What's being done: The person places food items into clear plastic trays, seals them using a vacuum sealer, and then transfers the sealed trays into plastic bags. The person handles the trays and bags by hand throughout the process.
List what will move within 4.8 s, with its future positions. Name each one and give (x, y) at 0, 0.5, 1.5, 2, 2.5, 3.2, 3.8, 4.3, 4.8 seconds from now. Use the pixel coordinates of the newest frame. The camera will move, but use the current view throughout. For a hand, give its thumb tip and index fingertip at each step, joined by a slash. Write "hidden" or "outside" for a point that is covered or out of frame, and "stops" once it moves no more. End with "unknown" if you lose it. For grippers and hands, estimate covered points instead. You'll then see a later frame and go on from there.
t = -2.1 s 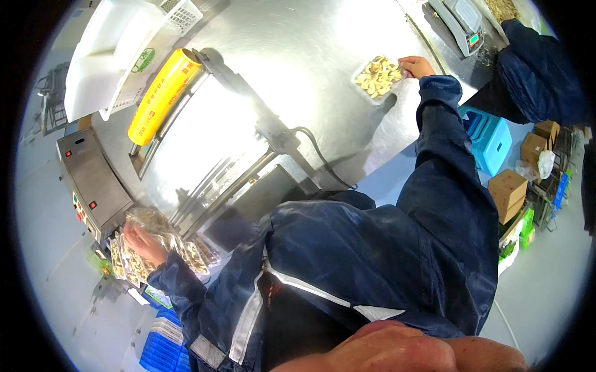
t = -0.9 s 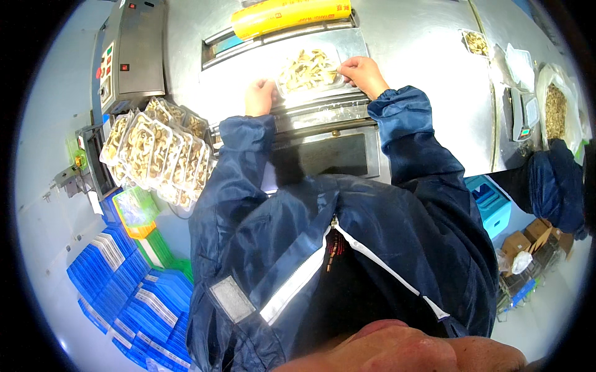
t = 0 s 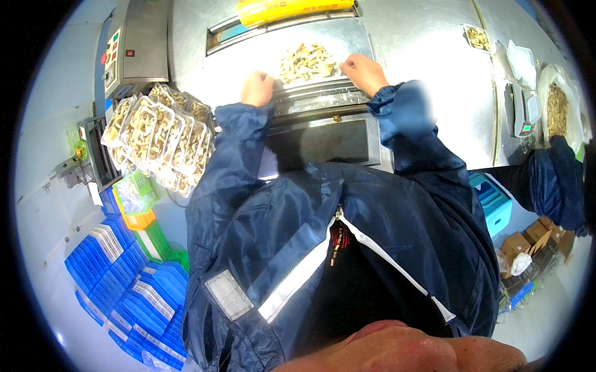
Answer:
clear plastic tray of sliced food: (307, 63) (309, 63) (309, 63) (309, 68) (314, 107) (326, 154) (328, 165) (344, 189) (342, 188)
left hand: (269, 75)/(264, 75) (277, 106)/(271, 99) (236, 26)/(239, 28) (274, 64)/(272, 64) (281, 94)/(279, 100) (291, 146)/(289, 145) (286, 156)/(292, 155) (324, 168)/(338, 167) (277, 114)/(288, 99)
right hand: (344, 64)/(349, 66) (360, 90)/(359, 84) (357, 5)/(355, 7) (334, 53)/(339, 52) (340, 81)/(345, 84) (360, 134)/(364, 136) (365, 144)/(356, 143) (370, 184)/(361, 161) (374, 154)/(359, 142)

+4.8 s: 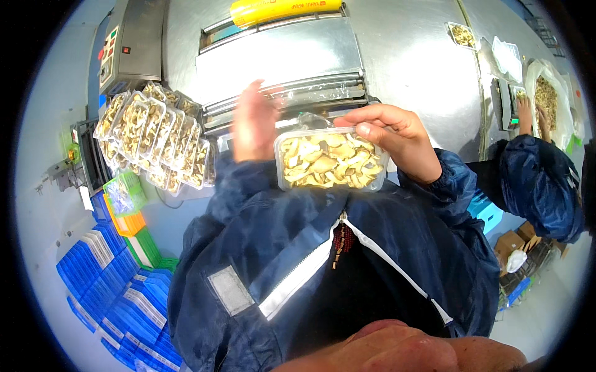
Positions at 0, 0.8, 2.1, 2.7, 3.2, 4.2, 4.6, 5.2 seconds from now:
clear plastic tray of sliced food: (331, 160) (180, 118) hidden hidden hidden hidden hidden hidden
clear plastic tray of sliced food: (462, 35) (462, 35) (432, 16) (310, 52) (295, 64) (293, 60) (293, 60) (296, 71)
left hand: (267, 94)/(278, 83) (148, 139)/(164, 127) (135, 79)/(126, 78) (270, 58)/(272, 56) (260, 75)/(258, 70) (257, 97)/(254, 92) (201, 79)/(200, 79) (263, 62)/(260, 59)
right hand: (362, 129)/(347, 119) (397, 80)/(380, 73) (447, 34)/(444, 31) (318, 36)/(314, 35) (301, 41)/(297, 43) (351, 83)/(350, 79) (386, 44)/(387, 43) (323, 46)/(328, 44)

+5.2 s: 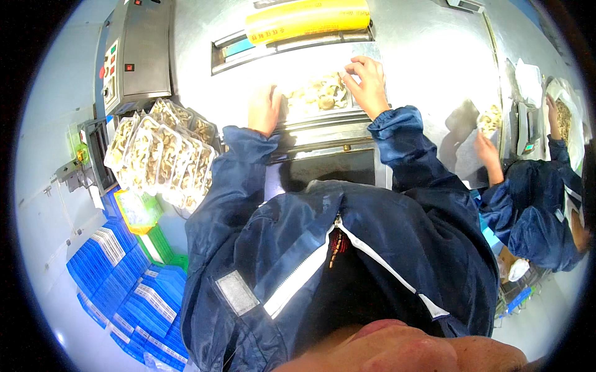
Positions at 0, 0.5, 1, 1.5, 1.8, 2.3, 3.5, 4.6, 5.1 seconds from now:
clear plastic tray of sliced food: (315, 95) (318, 99) (327, 173) (327, 163) (328, 168) (333, 172) (336, 216) (236, 133) (116, 150)
left hand: (280, 89)/(276, 85) (282, 92)/(275, 92) (298, 173)/(288, 168) (293, 166)/(295, 169) (294, 172)/(292, 175) (289, 177)/(298, 180) (281, 190)/(299, 165) (179, 164)/(189, 145) (101, 173)/(104, 176)
right hand: (345, 74)/(350, 70) (344, 82)/(343, 79) (361, 174)/(375, 158) (365, 162)/(366, 165) (361, 164)/(364, 167) (368, 172)/(365, 170) (373, 205)/(345, 198) (277, 143)/(263, 125) (486, 101)/(484, 99)

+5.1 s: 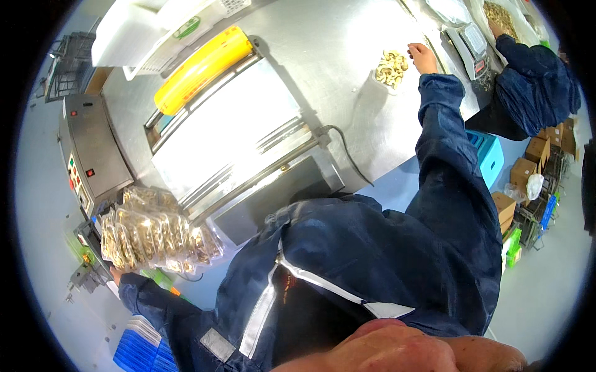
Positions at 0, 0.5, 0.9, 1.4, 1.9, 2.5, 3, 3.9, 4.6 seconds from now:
clear plastic tray of sliced food: (391, 70) (383, 76) (373, 81) (259, 99) (235, 131) (232, 132) (232, 132) (233, 137) (255, 172)
left hand: (105, 263)/(109, 265) (129, 181)/(113, 177) (193, 139)/(182, 127) (227, 124)/(221, 113) (211, 147)/(200, 133) (222, 179)/(214, 173) (215, 186)/(215, 184) (204, 142)/(200, 139) (225, 176)/(230, 183)
right hand: (411, 49)/(409, 48) (404, 63)/(400, 60) (402, 82)/(398, 79) (295, 85)/(292, 80) (264, 117)/(267, 115) (292, 129)/(296, 122) (298, 138)/(298, 134) (253, 106)/(255, 101) (275, 142)/(270, 137)

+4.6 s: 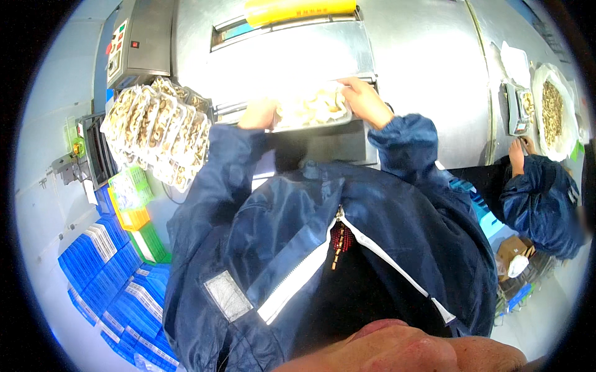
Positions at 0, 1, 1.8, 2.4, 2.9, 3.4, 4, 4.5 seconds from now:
clear plastic tray of sliced food: (311, 107) (321, 151) (297, 231) (228, 273) (201, 270) (162, 246) (146, 242) (150, 93)
left hand: (279, 99)/(278, 109) (288, 145)/(284, 151) (254, 234)/(276, 228) (210, 268)/(215, 257) (183, 285)/(188, 270) (147, 265)/(152, 249) (131, 254)/(136, 244) (126, 222)/(132, 219)
right hand: (345, 89)/(339, 85) (354, 139)/(358, 141) (311, 232)/(299, 211) (200, 285)/(198, 279) (180, 265)/(180, 262) (150, 244)/(150, 235) (137, 246)/(141, 244) (142, 133)/(143, 128)

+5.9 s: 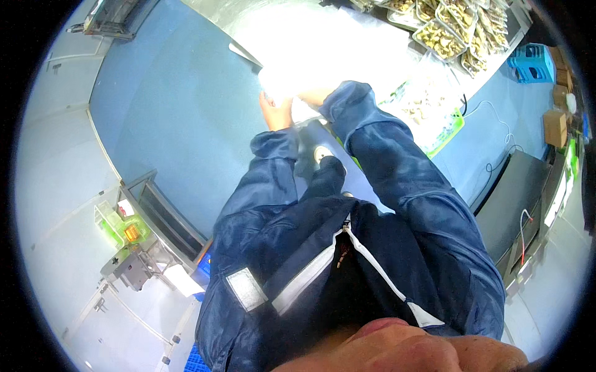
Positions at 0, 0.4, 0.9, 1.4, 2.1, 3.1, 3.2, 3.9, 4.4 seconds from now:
white printed plastic bag of sachets: (293, 79) (278, 170) (307, 200) (202, 77) (177, 16) outside outside (166, 5) (290, 69)
left hand: (288, 96)/(262, 94) (271, 158)/(291, 140) (264, 151)/(295, 144) (180, 68)/(206, 61) (151, 22)/(172, 14) outside outside outside (289, 25)/(307, 50)
right hand: (294, 92)/(294, 82) (288, 178)/(294, 142) (349, 160)/(364, 162) (136, 21)/(152, 12) outside outside outside outside (321, 77)/(340, 73)

